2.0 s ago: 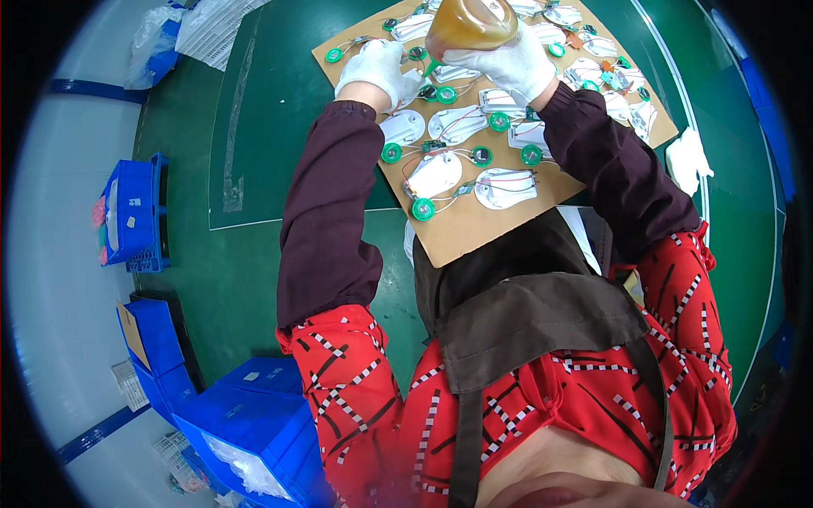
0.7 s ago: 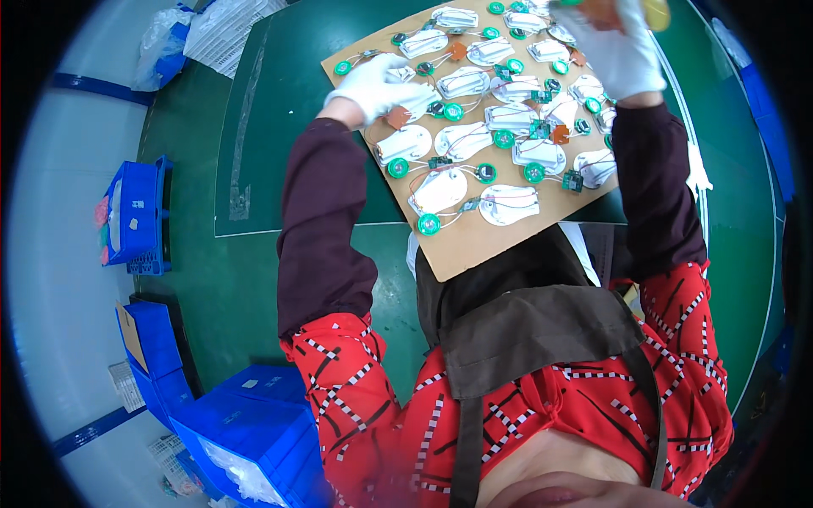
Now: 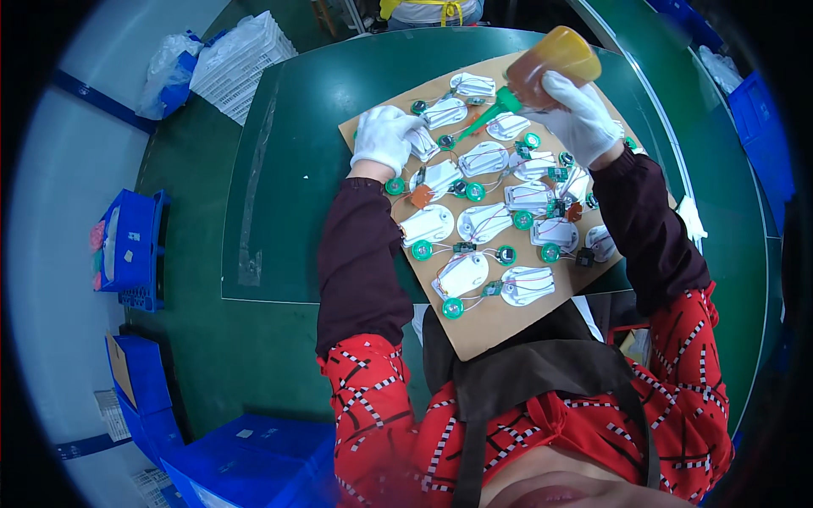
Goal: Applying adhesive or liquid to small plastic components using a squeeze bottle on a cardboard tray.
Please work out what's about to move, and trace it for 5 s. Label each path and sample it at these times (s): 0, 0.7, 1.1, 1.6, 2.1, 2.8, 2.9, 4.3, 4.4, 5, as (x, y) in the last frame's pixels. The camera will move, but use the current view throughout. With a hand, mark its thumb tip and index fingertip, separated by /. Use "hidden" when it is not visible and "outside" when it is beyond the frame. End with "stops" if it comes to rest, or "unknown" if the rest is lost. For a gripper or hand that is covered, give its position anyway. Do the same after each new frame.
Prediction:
squeeze bottle of amber glue with green nozzle: (549, 70) (528, 58) (523, 61) (529, 61) (520, 65) (492, 61) (490, 62) (456, 78) (453, 79) (442, 93)
white plastic housing with wired green button: (420, 142) (412, 143) (418, 142) (409, 165) (390, 160) (393, 134) (394, 133) (411, 147) stops
left hand: (401, 135)/(418, 125) (416, 139)/(391, 148) (424, 135)/(401, 132) (418, 165)/(391, 150) (395, 163)/(374, 138) (392, 156)/(375, 149) (394, 152)/(377, 150) (393, 153)/(376, 162) (389, 157)/(377, 163) (387, 165)/(385, 155)
right hand: (552, 78)/(532, 63) (525, 64)/(511, 53) (513, 69)/(506, 58) (517, 70)/(513, 58) (515, 71)/(501, 62) (481, 72)/(476, 53) (480, 71)/(476, 51) (441, 83)/(443, 62) (439, 85)/(442, 66) (429, 101)/(437, 83)

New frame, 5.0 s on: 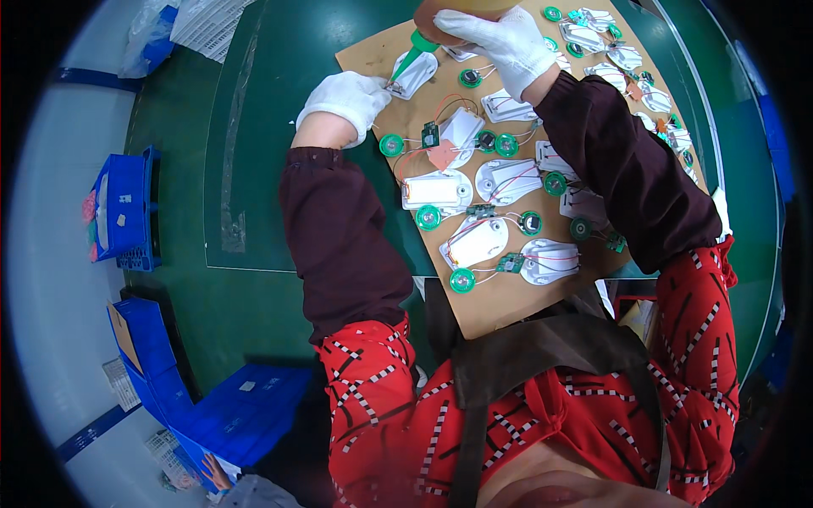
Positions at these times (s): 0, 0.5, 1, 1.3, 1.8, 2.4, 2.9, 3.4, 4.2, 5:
squeeze bottle of amber glue with green nozzle: (455, 11) (464, 19) (471, 23) (482, 22) (481, 21) (476, 21) (467, 20) (463, 16) hidden (696, 168)
white plastic housing with wired green button: (413, 74) (416, 75) (428, 75) (438, 75) (439, 76) (441, 78) (441, 78) (443, 74) (436, 75) (456, 90)
left hand: (386, 95)/(383, 84) (385, 92)/(385, 89) (420, 102)/(389, 95) (424, 100)/(396, 87) (420, 101)/(397, 86) (421, 103)/(398, 87) (423, 102)/(401, 86) (422, 98)/(400, 83) (421, 98)/(399, 83) (473, 237)/(479, 222)
right hand: (438, 19)/(449, 2) (453, 26)/(455, 2) (454, 36)/(459, 6) (461, 37)/(468, 6) (461, 26)/outside (455, 33)/(461, 5) (447, 40)/(447, 16) (438, 46)/(436, 22) unknown

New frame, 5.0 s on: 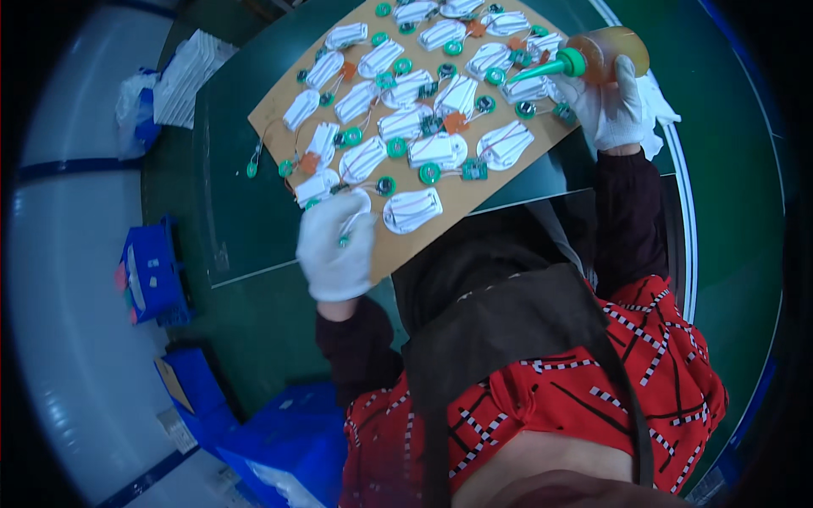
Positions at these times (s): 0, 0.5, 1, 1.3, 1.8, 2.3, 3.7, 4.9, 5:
squeeze bottle of amber glue with green nozzle: (602, 56) (578, 99) (563, 98) (563, 98) (561, 99) (508, 142) (496, 135) (512, 137) (512, 136)
white plastic housing with wired speaker and circuit board: (413, 210) (418, 199) (420, 192) (421, 192) (419, 185) (422, 183) (426, 181) (419, 185) (419, 184)
left hand: (361, 218)/(355, 204) (406, 209)/(400, 193) (407, 194)/(403, 192) (409, 190)/(404, 187) (406, 177)/(398, 173) (415, 156)/(405, 155) (439, 162)/(421, 140) (442, 163)/(416, 146) (442, 163)/(417, 147)
right hand: (628, 68)/(588, 39) (595, 112)/(568, 80) (576, 109)/(553, 78) (575, 112)/(552, 81) (574, 109)/(551, 80) (486, 191)/(484, 132) (470, 185)/(474, 113) (496, 193)/(506, 104) (494, 188)/(505, 100)

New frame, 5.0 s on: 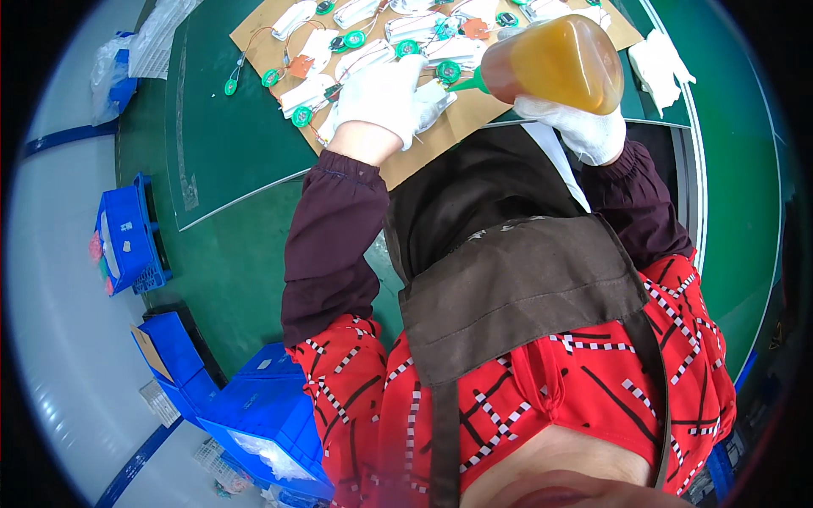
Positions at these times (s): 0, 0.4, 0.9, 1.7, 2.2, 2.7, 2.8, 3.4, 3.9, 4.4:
squeeze bottle of amber glue with green nozzle: (550, 66) (552, 46) (650, 32) outside outside (446, 5) (446, 5) (447, 11) (457, 9) outside
white plastic housing with wired speaker and circuit board: (432, 102) (430, 98) (415, 79) (404, 124) stops
white plastic housing with wired green speaker: (365, 58) (365, 58) (360, 62) (355, 66) (363, 75) (375, 82) (375, 82) (374, 82) (370, 80) (364, 76)
left hand: (451, 92)/(419, 73) (443, 92)/(417, 65) (431, 68)/(392, 37) (343, 67)/(333, 64) (362, 48)/(352, 40) (383, 43)/(378, 30) (385, 50)/(379, 29) (397, 66)/(384, 22) (393, 64)/(378, 32) (392, 60)/(376, 24)
right hand: (523, 123)/(544, 26) (522, 88)/(533, 31) (667, 40)/(622, 11) (599, 12)/outside (438, 34)/(434, 0) (422, 50)/outside (422, 52)/outside (425, 58)/outside (427, 62)/outside (451, 36)/outside

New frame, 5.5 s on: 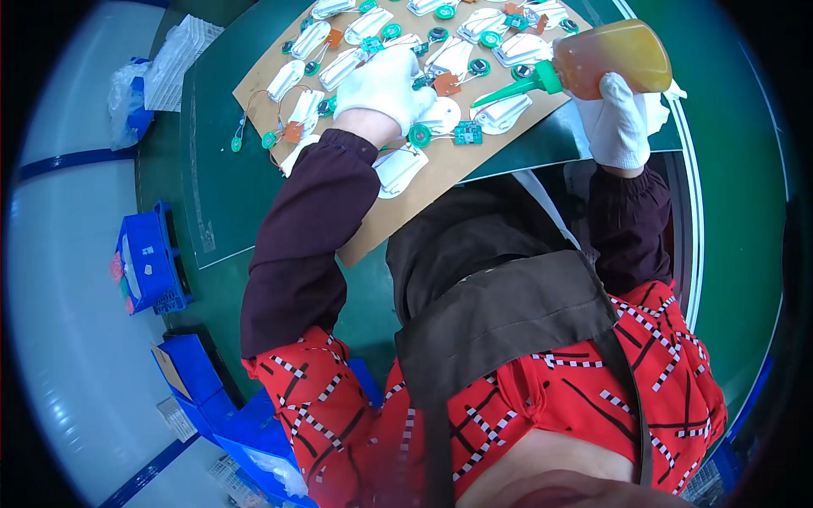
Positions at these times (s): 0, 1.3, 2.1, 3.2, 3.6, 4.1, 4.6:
squeeze bottle of amber glue with green nozzle: (607, 61) (502, 54) (515, 61) (513, 58) (661, 25) (647, 32) (608, 32)
left hand: (426, 92)/(410, 73) (414, 84)/(417, 92) (414, 95)/(413, 91) (410, 88)/(408, 88) (416, 83)/(415, 94) (349, 68)/(348, 60) (397, 86)/(394, 75)
right hand: (608, 79)/(603, 38) (472, 96)/(483, 46) (486, 100)/(501, 54) (483, 98)/(492, 58) (689, 56)/outside (662, 40)/(627, 7) (621, 41)/(602, 10)

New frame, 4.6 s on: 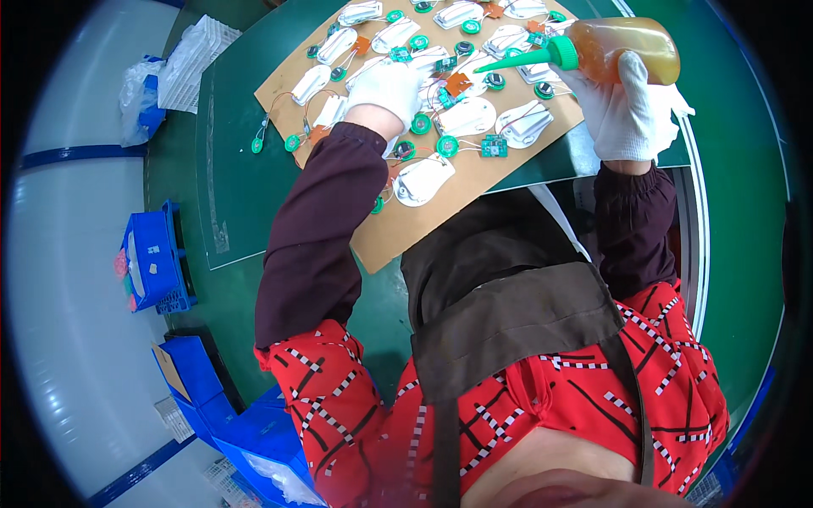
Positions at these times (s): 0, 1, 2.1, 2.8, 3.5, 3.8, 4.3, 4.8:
squeeze bottle of amber glue with green nozzle: (617, 53) (518, 41) (472, 50) (473, 48) (649, 21) (617, 23) (579, 6) outside
left hand: (415, 99)/(412, 88) (391, 86)/(391, 79) (401, 85)/(394, 78) (402, 85)/(394, 80) (402, 84)/(396, 79) (404, 87)/(394, 81) (379, 68)/(369, 65) (362, 66)/(354, 64)
right hand: (630, 63)/(613, 32) (489, 76)/(495, 43) (444, 88)/(454, 48) (448, 84)/(456, 45) (670, 38)/outside (620, 34)/outside (574, 20)/outside (465, 9)/outside

